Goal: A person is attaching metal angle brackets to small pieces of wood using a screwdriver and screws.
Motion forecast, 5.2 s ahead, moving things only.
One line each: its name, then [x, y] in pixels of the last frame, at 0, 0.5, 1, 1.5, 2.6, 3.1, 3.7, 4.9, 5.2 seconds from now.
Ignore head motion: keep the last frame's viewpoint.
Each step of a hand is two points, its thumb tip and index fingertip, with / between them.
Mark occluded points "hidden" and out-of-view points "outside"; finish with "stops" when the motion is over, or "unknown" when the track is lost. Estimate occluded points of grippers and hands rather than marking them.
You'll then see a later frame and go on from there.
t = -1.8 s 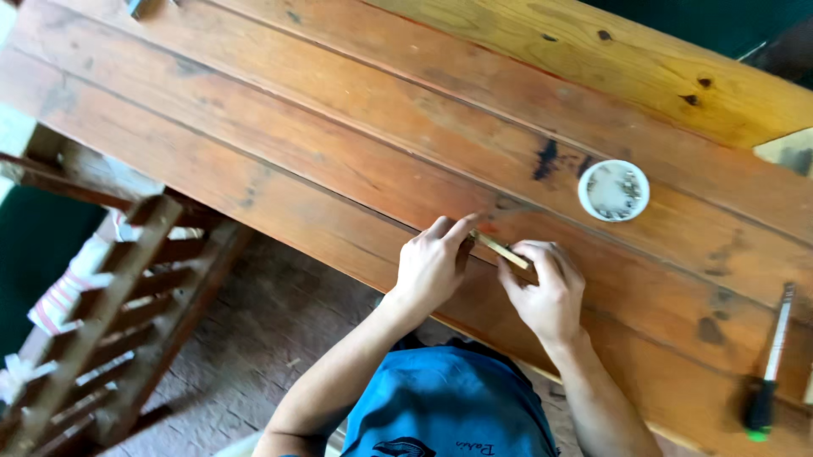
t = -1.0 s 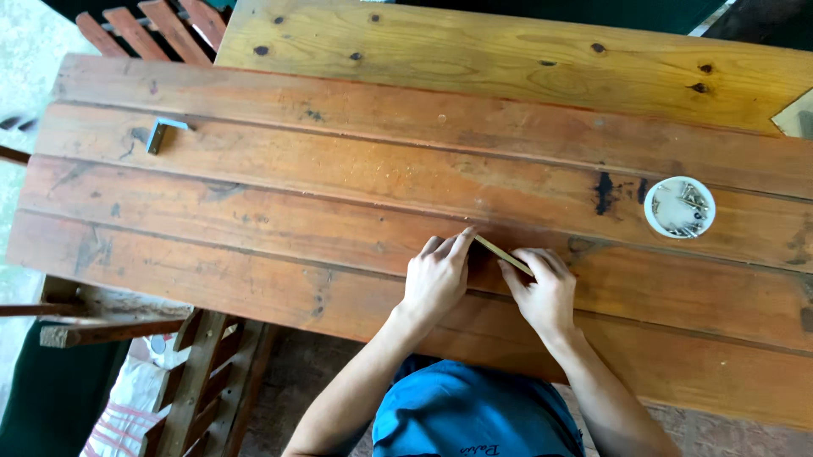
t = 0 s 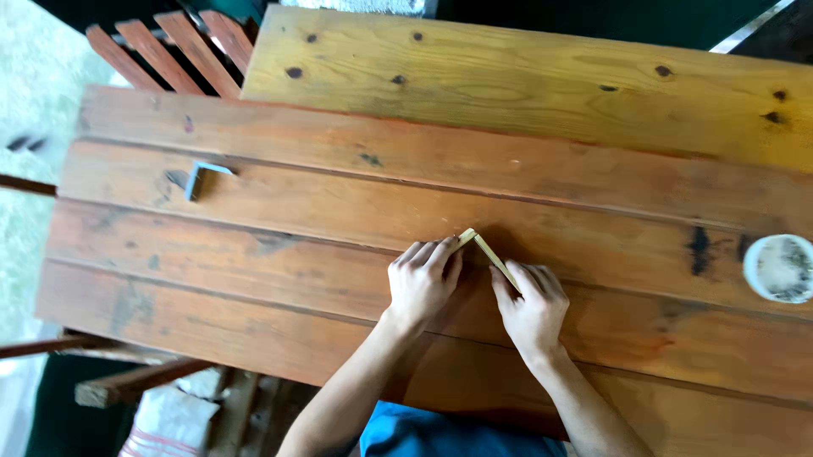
L-shaped wooden corner assembly: [479, 240] [425, 180] [431, 172] [422, 180] stops
left hand: [458, 249]/[456, 242] [405, 195]/[404, 183] [411, 190]/[408, 171] [377, 224]/[361, 191] [432, 331]/[414, 308] [260, 336]/[250, 323] [177, 242]/[170, 235] [190, 197]/[191, 200] [190, 209]/[193, 211]
right hand: [493, 267]/[504, 264] [445, 206]/[453, 198] [448, 203]/[457, 190] [464, 227]/[480, 206] [478, 350]/[478, 333] [344, 333]/[341, 322] [258, 225]/[259, 212] [230, 169]/[231, 170] [233, 195]/[229, 192]

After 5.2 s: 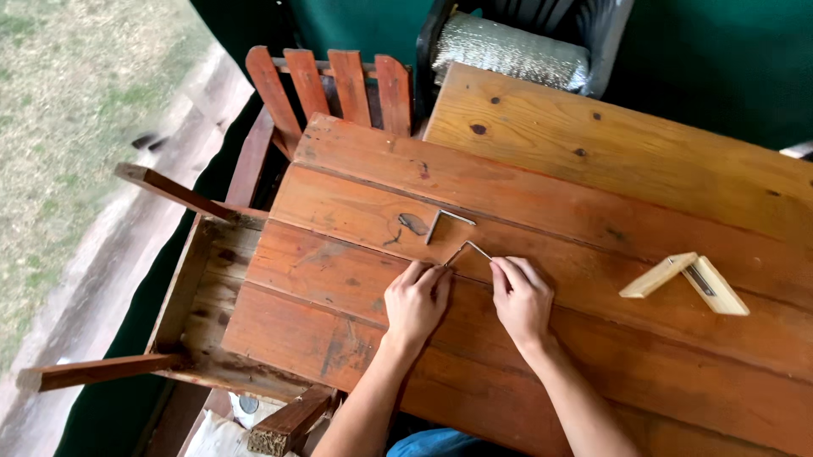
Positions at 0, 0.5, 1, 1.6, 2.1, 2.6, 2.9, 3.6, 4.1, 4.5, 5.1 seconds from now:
metal angle bracket: [467, 244] [615, 330] outside outside outside outside stops
left hand: [448, 270]/[445, 272] [585, 360]/[580, 355] outside outside outside outside outside outside outside outside outside
right hand: [493, 261]/[491, 259] [648, 359]/[646, 361] outside outside outside outside outside outside outside outside outside

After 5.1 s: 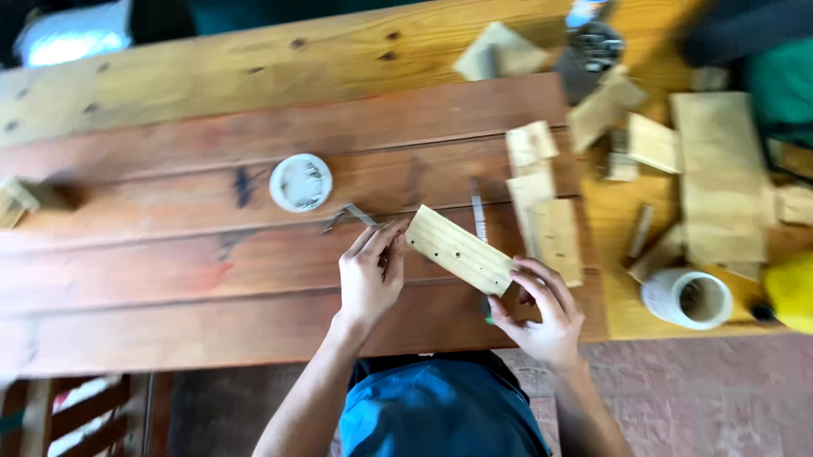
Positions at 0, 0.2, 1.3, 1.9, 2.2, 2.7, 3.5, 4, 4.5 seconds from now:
metal angle bracket: [348, 208] [348, 208] [348, 208] [345, 208] [347, 207] [333, 258] [335, 268] stops
wooden board with drilled holes: [460, 250] [391, 263] [342, 265] stops
left hand: [396, 234]/[408, 221] [331, 259]/[333, 245] [302, 276]/[301, 266] [322, 235]/[321, 229] [329, 233]/[329, 231] [317, 268]/[319, 256] [323, 275]/[322, 263] [331, 271]/[328, 260] [329, 273]/[328, 261]
right hand: [494, 292]/[511, 275] [427, 290]/[433, 273] [378, 275]/[366, 251] [371, 229]/[368, 218] [372, 225]/[367, 220] [365, 259]/[359, 254] [368, 270]/[360, 259] stops

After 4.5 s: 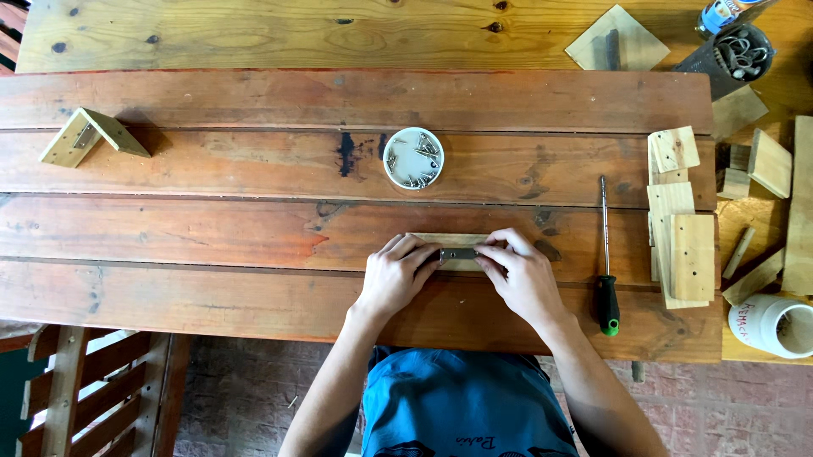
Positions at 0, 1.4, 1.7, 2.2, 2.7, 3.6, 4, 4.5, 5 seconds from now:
small metal screw: hidden hidden hidden hidden hidden [450, 187] [449, 220] [447, 258] [446, 258]
left hand: [438, 259]/[438, 246] [425, 260]/[422, 248] [401, 232]/[402, 226] [404, 227]/[398, 226] [399, 224]/[398, 224] [401, 230]/[396, 228] [424, 266]/[430, 236] [438, 266]/[436, 238] [438, 268]/[436, 238]
right hand: [479, 257]/[474, 249] [479, 259]/[476, 249] [463, 230]/[461, 223] [427, 184]/[428, 180] [424, 174]/[428, 180] [461, 188]/[457, 187] [475, 242]/[470, 238] [455, 259]/[451, 260] [455, 260]/[449, 261]

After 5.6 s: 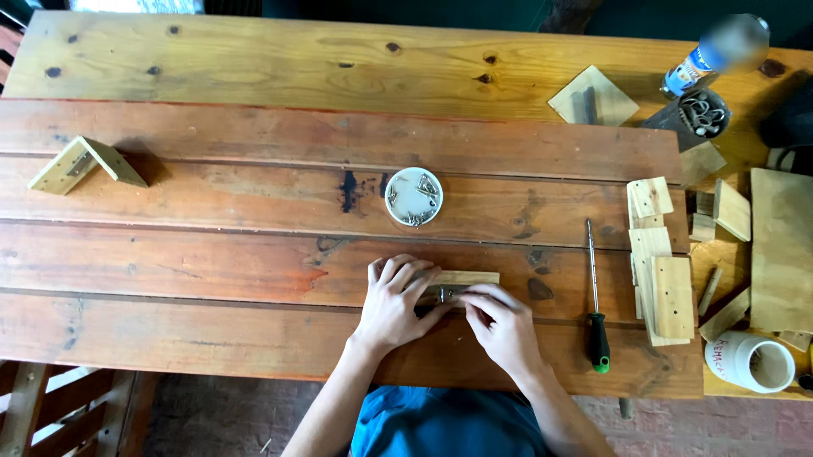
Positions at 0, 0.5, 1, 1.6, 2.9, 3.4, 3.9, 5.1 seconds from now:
screwdriver with black and green handle: [594, 305] [594, 305] [595, 310] [570, 298] [517, 366] [523, 368] [526, 371] [509, 383]
left hand: [444, 304]/[440, 271] [446, 373]/[431, 334] [574, 338]/[580, 292] [593, 353]/[590, 332] [450, 310]/[429, 272] [448, 312]/[429, 272] [442, 306]/[446, 296] [441, 308]/[441, 303]
right hand: [469, 299]/[457, 300] [525, 308]/[520, 305] [610, 330]/[621, 318] [583, 329]/[584, 307] [545, 401]/[517, 382] [549, 404]/[524, 383] [541, 406]/[529, 381] [522, 415]/[517, 388]

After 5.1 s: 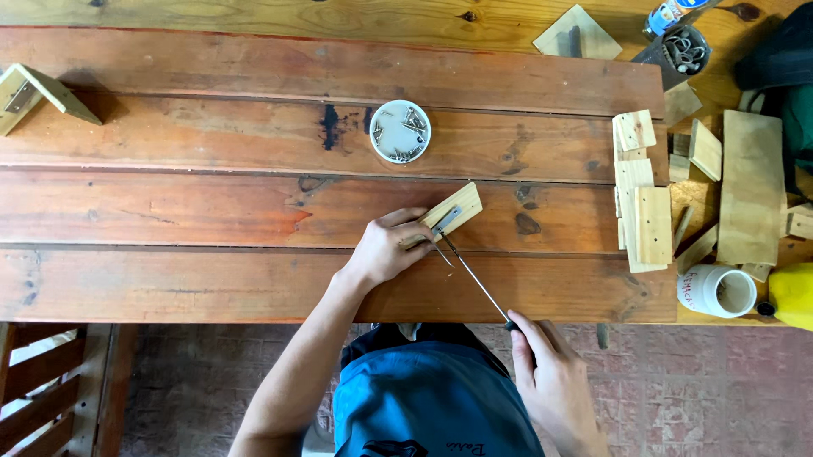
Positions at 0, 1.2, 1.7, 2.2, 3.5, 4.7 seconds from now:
screwdriver with black and green handle: [500, 312] [504, 309] [511, 301] [506, 302] [507, 286] [500, 282]
left hand: [432, 244]/[433, 238] [429, 240]/[433, 239] [427, 238]/[429, 240] [427, 239]/[429, 235] [424, 233]/[427, 231] [422, 228]/[426, 228]
right hand: [516, 337]/[509, 314] [517, 326]/[516, 310] [523, 317]/[530, 307] [515, 321]/[524, 308] [518, 309]/[535, 300] [505, 311]/[526, 292]

